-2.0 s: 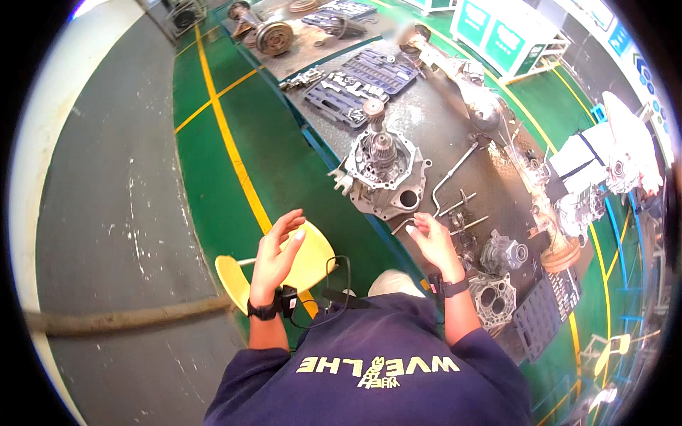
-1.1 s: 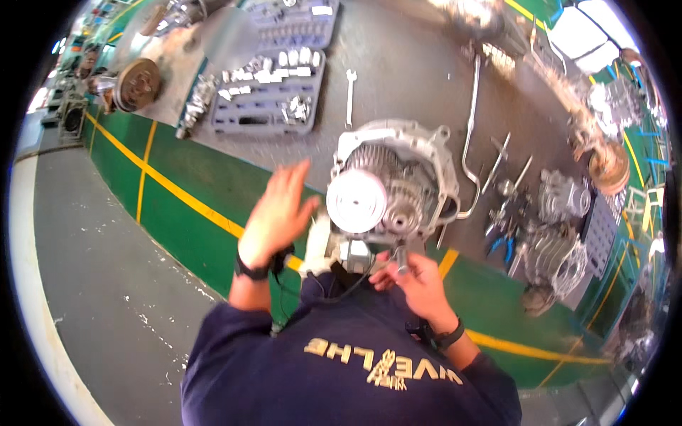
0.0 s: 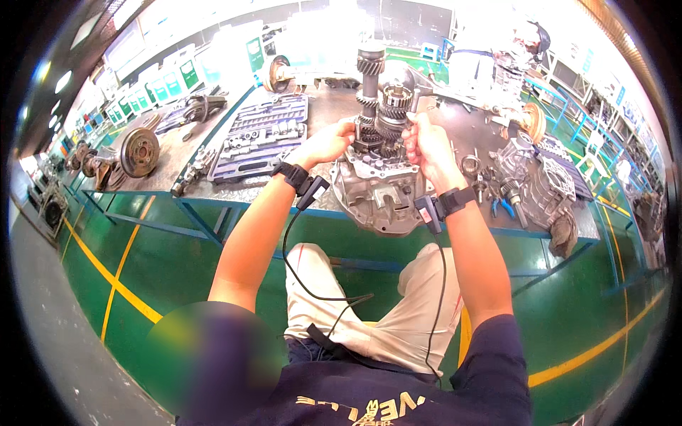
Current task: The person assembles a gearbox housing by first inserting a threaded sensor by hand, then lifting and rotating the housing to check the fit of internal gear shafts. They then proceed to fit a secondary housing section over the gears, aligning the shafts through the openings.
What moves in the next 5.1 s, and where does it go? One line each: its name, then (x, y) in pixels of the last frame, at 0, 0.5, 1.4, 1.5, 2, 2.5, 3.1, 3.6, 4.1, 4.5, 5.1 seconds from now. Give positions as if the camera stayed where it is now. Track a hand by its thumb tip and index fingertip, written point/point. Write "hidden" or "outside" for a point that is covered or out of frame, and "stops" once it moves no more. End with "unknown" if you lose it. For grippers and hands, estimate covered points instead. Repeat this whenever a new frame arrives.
threaded metal sensor with black cap: hidden hidden hidden hidden hidden (408, 203) (404, 198) (402, 191) stops
left hand: (354, 139)/(360, 129) (360, 150)/(360, 138) (364, 155)/(352, 139) (367, 153)/(353, 141) (363, 162)/(358, 141) (360, 160)/(354, 142) (349, 153)/(346, 137) (343, 146)/(341, 130) stops
right hand: (411, 114)/(407, 135) (420, 125)/(426, 143) (431, 123)/(433, 118) (431, 125)/(433, 122) (423, 197)/(424, 200) (399, 206)/(408, 211) (403, 201)/(409, 212) (397, 199)/(409, 198) stops

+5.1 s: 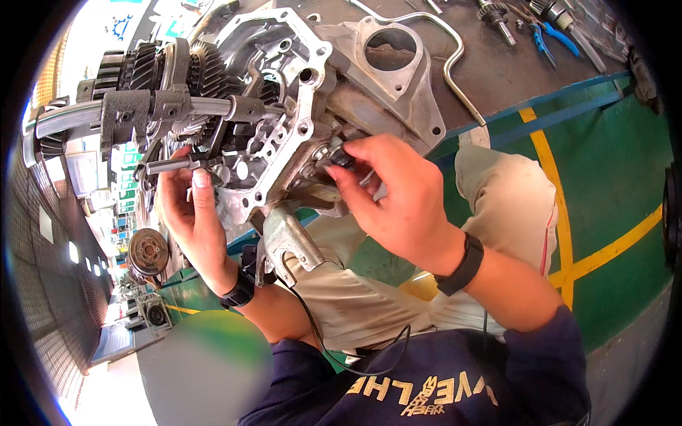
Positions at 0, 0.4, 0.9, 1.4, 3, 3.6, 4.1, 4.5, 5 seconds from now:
threaded metal sensor with black cap: (338, 153) (335, 154) (337, 151) (336, 147) (337, 150) (370, 153) (384, 152) (375, 158) (387, 173)
left hand: (202, 170)/(187, 147) (201, 170)/(184, 147) (193, 171)/(177, 153) (195, 169)/(177, 151) (199, 168)/(180, 151) (198, 168)/(178, 149) (194, 164)/(175, 146) (153, 207)/(122, 186) (121, 145)/(103, 124)
right hand: (341, 176)/(351, 154) (340, 177)/(345, 156) (337, 170)/(352, 149) (336, 177)/(346, 148) (339, 180)/(351, 149) (376, 168)/(388, 155) (411, 145)/(394, 152) (403, 149)/(387, 156) (420, 158)/(385, 163)

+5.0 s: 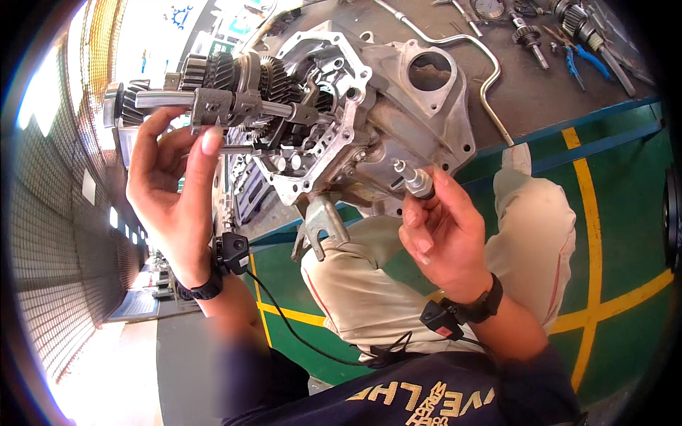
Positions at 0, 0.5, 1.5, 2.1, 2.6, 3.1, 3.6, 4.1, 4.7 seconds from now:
threaded metal sensor with black cap: (417, 182) (425, 224) (410, 249) (411, 246) (430, 249) (450, 245) (435, 254) (425, 264) (430, 255)
left hand: (207, 131)/(189, 111) (210, 91)/(205, 87) (377, 291)/(384, 254) (363, 281)/(389, 252) (311, 304)/(394, 252) (286, 258)/(365, 272) (419, 320)/(397, 280) (420, 291)/(398, 276) (419, 284)/(390, 265)
right hand: (446, 173)/(415, 173) (447, 194)/(410, 212) (438, 227)/(404, 226) (441, 224)/(406, 221) (452, 222)/(416, 220) (475, 213)/(435, 218) (467, 220)/(422, 224) (456, 239)/(423, 230) (463, 246)/(438, 224)

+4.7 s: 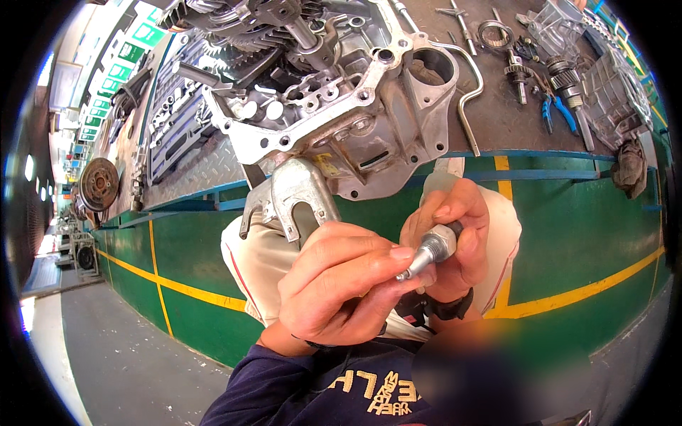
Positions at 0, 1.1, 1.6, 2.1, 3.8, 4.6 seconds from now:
threaded metal sensor with black cap: (435, 246) (428, 255) (427, 259) (413, 269) (407, 244) (420, 253)
left hand: (410, 274)/(406, 254) (387, 272)/(370, 249) (392, 271)/(381, 249) (385, 263)/(391, 237) (407, 292)/(397, 269) (399, 301)/(398, 281)
right hand: (474, 240)/(437, 215) (431, 291)/(441, 227) (425, 293)/(438, 228) (391, 303)/(421, 251) (433, 218)/(386, 228) (450, 229)/(393, 223)

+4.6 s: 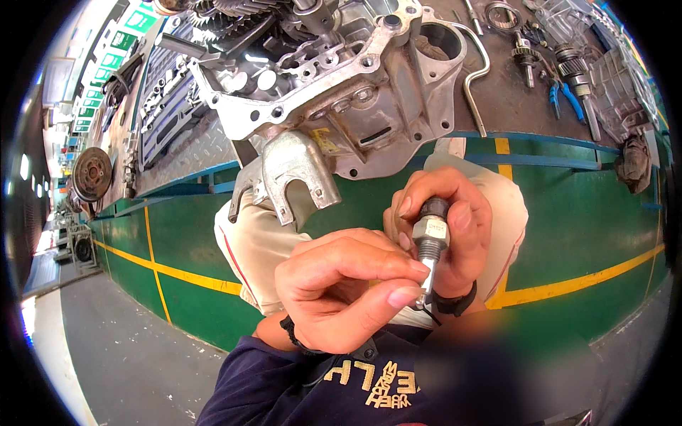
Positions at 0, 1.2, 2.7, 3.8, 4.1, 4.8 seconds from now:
threaded metal sensor with black cap: (432, 236) (404, 169) (365, 107) hidden hidden hidden
left hand: (407, 289)/(408, 267) (240, 302)/(248, 250) (176, 200)/(205, 176) (155, 225)/(178, 204) (154, 223)/(177, 205) (166, 218)/(185, 202)
right hand: (464, 211)/(400, 203) (405, 192)/(429, 157) (352, 125)/(378, 110) (434, 130)/(432, 133) (419, 131)/(429, 137) (395, 113)/(409, 123)

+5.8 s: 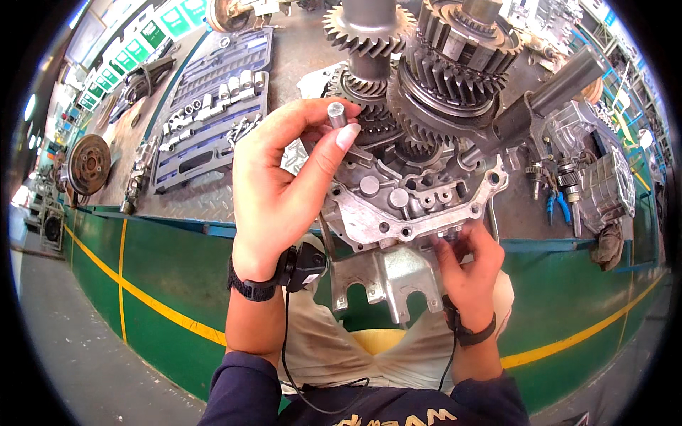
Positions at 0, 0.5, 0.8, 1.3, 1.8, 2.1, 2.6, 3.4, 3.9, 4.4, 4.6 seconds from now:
left hand: (341, 133)/(345, 114) (339, 140)/(342, 125) (337, 146)/(339, 127) (339, 147)/(342, 127) (331, 148)/(323, 140) (336, 146)/(341, 130) (339, 150)/(344, 132) (340, 150)/(343, 130) (334, 147)/(343, 131) stops
right hand: (438, 232)/(453, 244) (429, 239)/(447, 245) (431, 236)/(437, 247) (426, 238)/(438, 249) (443, 226)/(429, 247) (449, 226)/(423, 247) (456, 222)/(431, 249) (447, 228)/(437, 248) (450, 223)/(436, 248) (456, 219)/(440, 252) (456, 222)/(451, 253)

